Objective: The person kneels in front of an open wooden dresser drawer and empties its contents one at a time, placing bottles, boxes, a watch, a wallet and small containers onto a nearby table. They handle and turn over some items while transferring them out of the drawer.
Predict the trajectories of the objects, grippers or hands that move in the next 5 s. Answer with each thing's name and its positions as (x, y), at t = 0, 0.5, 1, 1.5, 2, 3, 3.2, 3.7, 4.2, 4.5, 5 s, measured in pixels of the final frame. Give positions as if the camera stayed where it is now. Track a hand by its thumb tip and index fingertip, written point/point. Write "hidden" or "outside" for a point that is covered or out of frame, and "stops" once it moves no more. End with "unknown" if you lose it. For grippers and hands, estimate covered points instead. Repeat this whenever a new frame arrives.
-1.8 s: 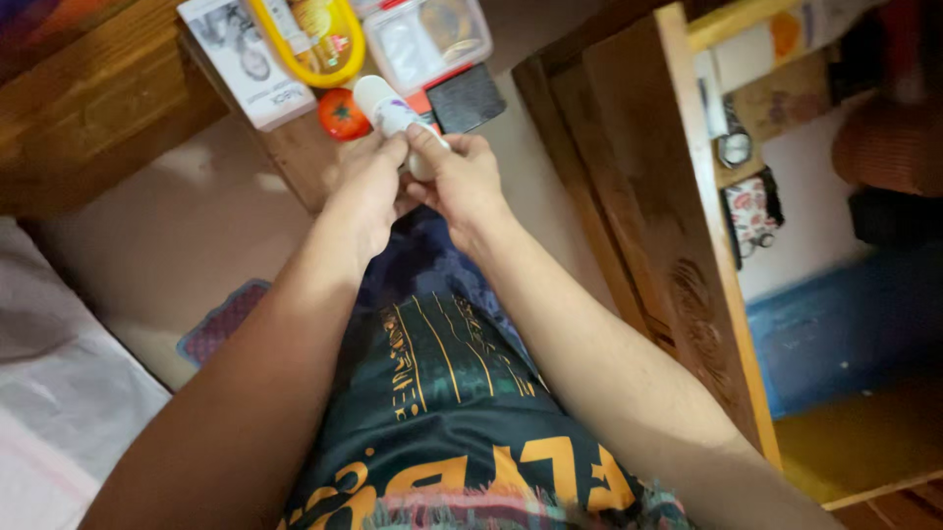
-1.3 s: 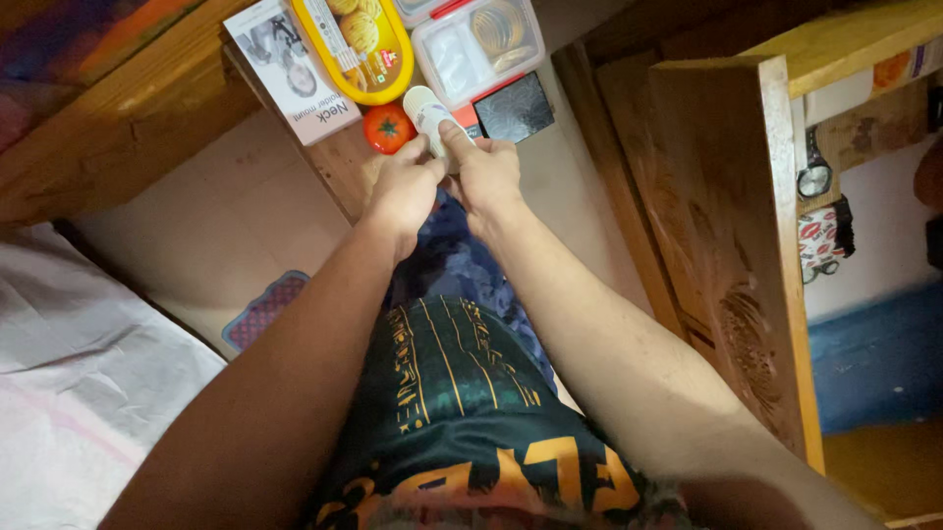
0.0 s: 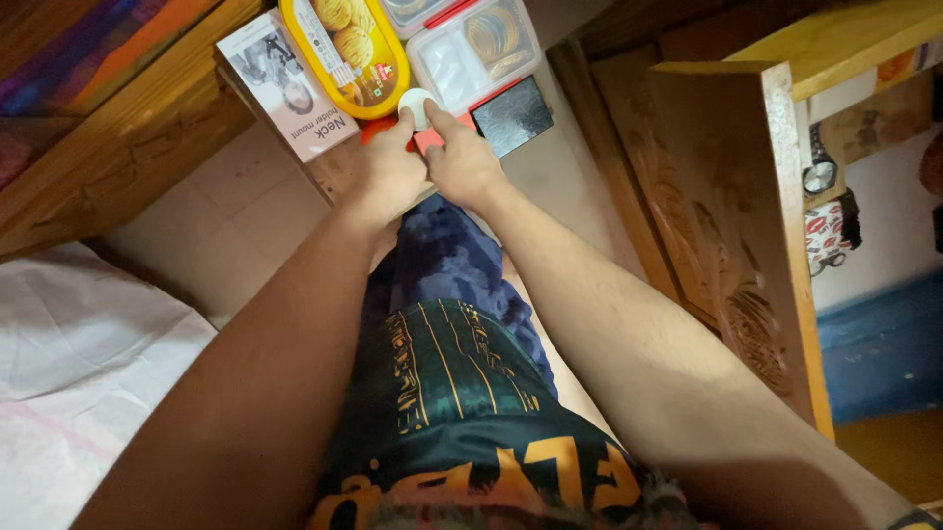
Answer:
left hand: (421, 159)/(405, 107) (404, 154)/(402, 116) (461, 216)/(456, 183) (570, 251)/(568, 224) (673, 291)/(691, 265) (910, 307)/(918, 304) (916, 304)/(921, 302) (830, 299)/(840, 291) (820, 314)/(821, 297) (821, 312)/(817, 289) (804, 294)/(794, 276)
right hand: (433, 148)/(432, 100) (420, 164)/(425, 123) (467, 202)/(472, 173) (570, 233)/(569, 208) (708, 272)/(702, 250) (931, 341)/(926, 318) (933, 350)/(926, 328) (856, 342)/(850, 327) (834, 316)/(825, 301) (827, 307)/(815, 293) (800, 296)/(800, 285)

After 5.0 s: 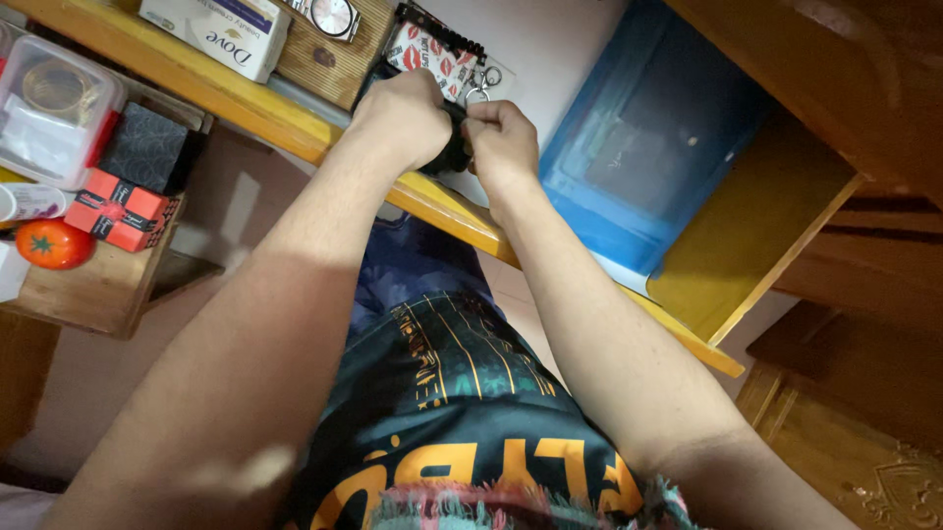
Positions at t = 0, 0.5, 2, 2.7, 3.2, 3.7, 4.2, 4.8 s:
white lotion bottle with orange rose label: outside outside outside outside (352, 26) (470, 137) (528, 127) (558, 170)
black wallet with metal snaps: (439, 141) (439, 114) (374, 108) stops
left hand: (434, 118)/(430, 107) (429, 122)/(421, 119) outside outside outside (471, 39)/(545, 73) (540, 27)/(591, 76) (615, 22)/(611, 49)
right hand: (464, 122)/(468, 112) (434, 144)/(463, 113) outside outside (383, 29)/outside (462, 60)/(552, 14) (520, 102)/(577, 53) (552, 173)/(611, 80)

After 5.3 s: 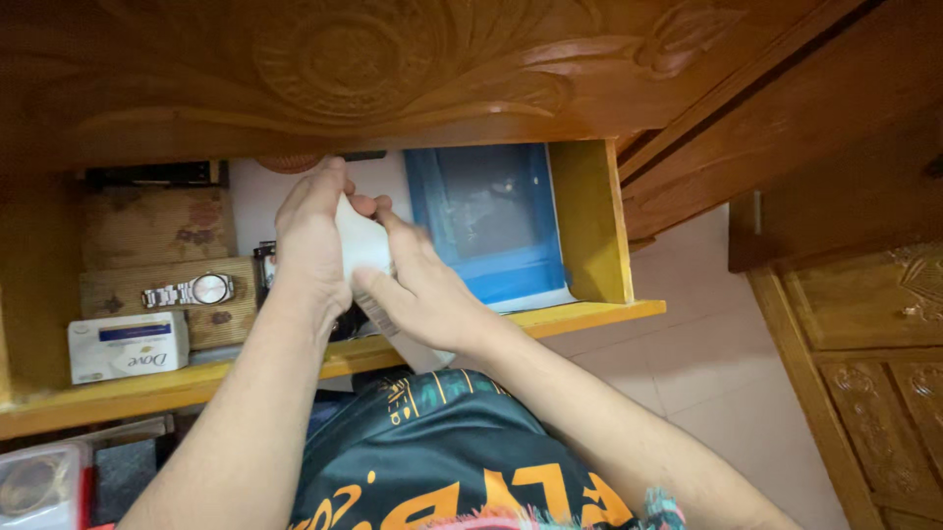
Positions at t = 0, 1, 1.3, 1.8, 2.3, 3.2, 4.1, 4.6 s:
white lotion bottle with orange rose label: (380, 275) (376, 365) (292, 310) (316, 261) (335, 263) (396, 306) (379, 311) (368, 244)
left hand: (336, 170)/(348, 187) (287, 212)/(320, 205) (242, 221)/(259, 240) (228, 195)/(291, 195) (310, 221)/(374, 223) (382, 264)/(379, 231) (395, 346)/(396, 308) (384, 297)/(332, 238)
right hand: (364, 277)/(377, 202) (275, 294)/(298, 187) (294, 381)/(295, 270) (331, 310)/(347, 262) (335, 273)/(357, 228) (410, 181)/(410, 189) (404, 198)/(406, 196) (347, 219)/(358, 214)

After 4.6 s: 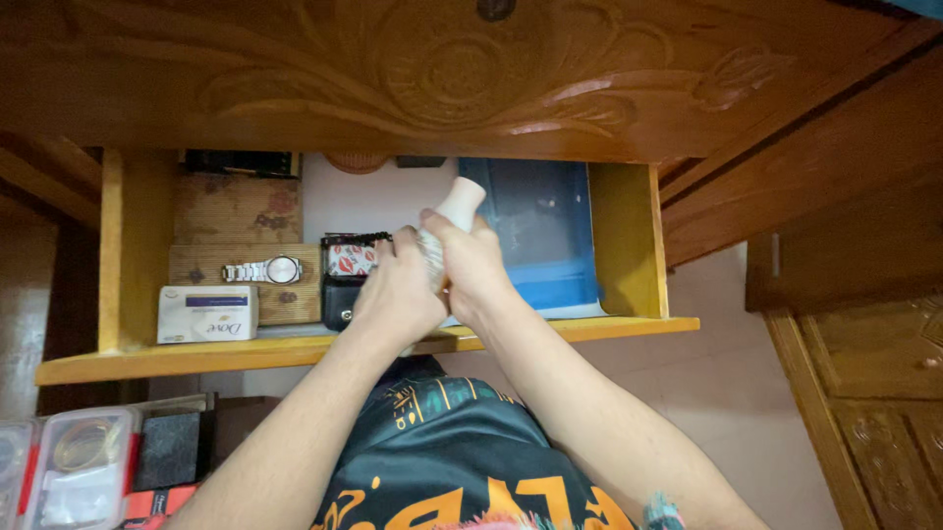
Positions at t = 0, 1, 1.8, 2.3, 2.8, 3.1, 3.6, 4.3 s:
white lotion bottle with orange rose label: (441, 238) (478, 252) (363, 337) (267, 454) outside outside outside outside
left hand: (451, 288)/(408, 231) (425, 281)/(412, 287) (299, 375)/(310, 374) (232, 485)/(252, 469) outside outside outside outside
right hand: (428, 214)/(434, 212) (527, 174)/(499, 195) (387, 300)/(368, 287) outside/(241, 474) outside outside outside outside

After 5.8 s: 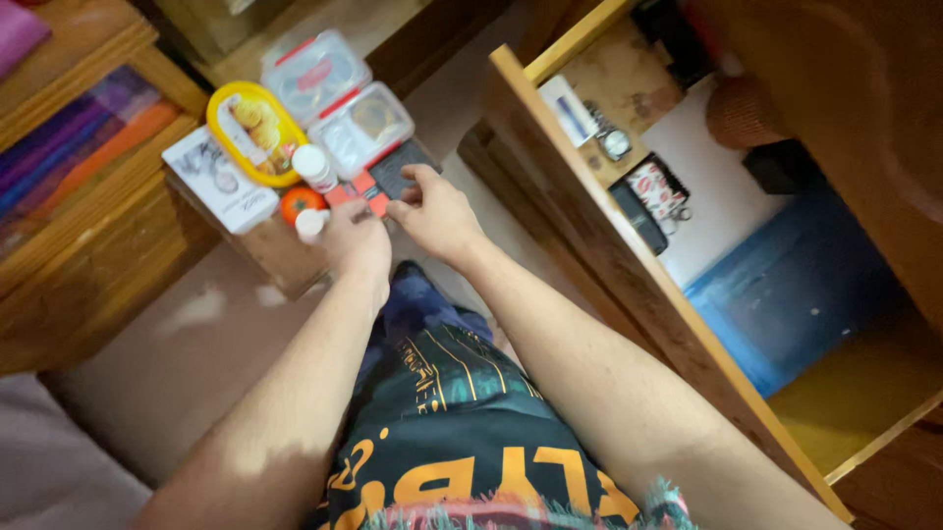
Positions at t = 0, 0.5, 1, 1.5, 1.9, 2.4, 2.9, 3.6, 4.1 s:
white Dove soap box: (567, 110) (567, 110) (567, 110) (567, 110) (567, 110) (567, 110) (567, 110) (567, 110) (509, 112)
left hand: (370, 222)/(361, 202) (430, 289)/(424, 288) (486, 338)/(481, 333) (523, 324)/(516, 322) (526, 303)/(520, 305) (529, 287)/(520, 294) (537, 278)/(535, 281) (647, 184)/(644, 184) (596, 126)/(590, 109)
right hand: (390, 207)/(408, 170) (529, 187)/(536, 164) (625, 207)/(620, 197) (660, 228)/(652, 218) (656, 215)/(651, 208) (649, 197)/(644, 193) (649, 195)/(645, 192) (609, 192)/(608, 185) (567, 138)/(579, 114)

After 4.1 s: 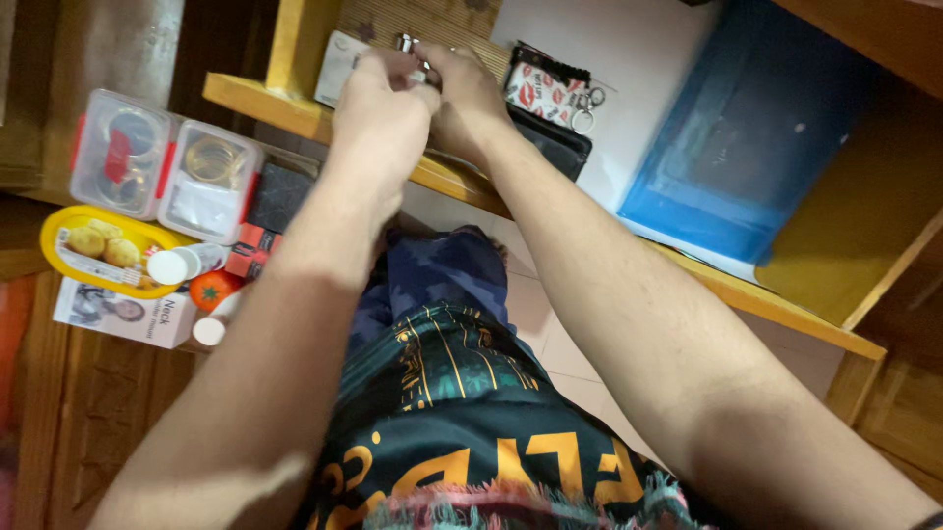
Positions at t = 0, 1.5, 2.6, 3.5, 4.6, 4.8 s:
white Dove soap box: (351, 72) (609, 40) (672, 122) (616, 150) (689, 196) (685, 196)
left hand: (428, 91)/(414, 63) outside (733, 34)/(794, 17) (674, 31)/(721, 99) (490, 328)/(486, 324) (489, 330)/(483, 320)
right hand: (417, 97)/(416, 53) (689, 94)/(782, 9) (727, 152)/(814, 1) (683, 216)/(784, 102) (795, 244)/(808, 148) (788, 241)/(799, 150)

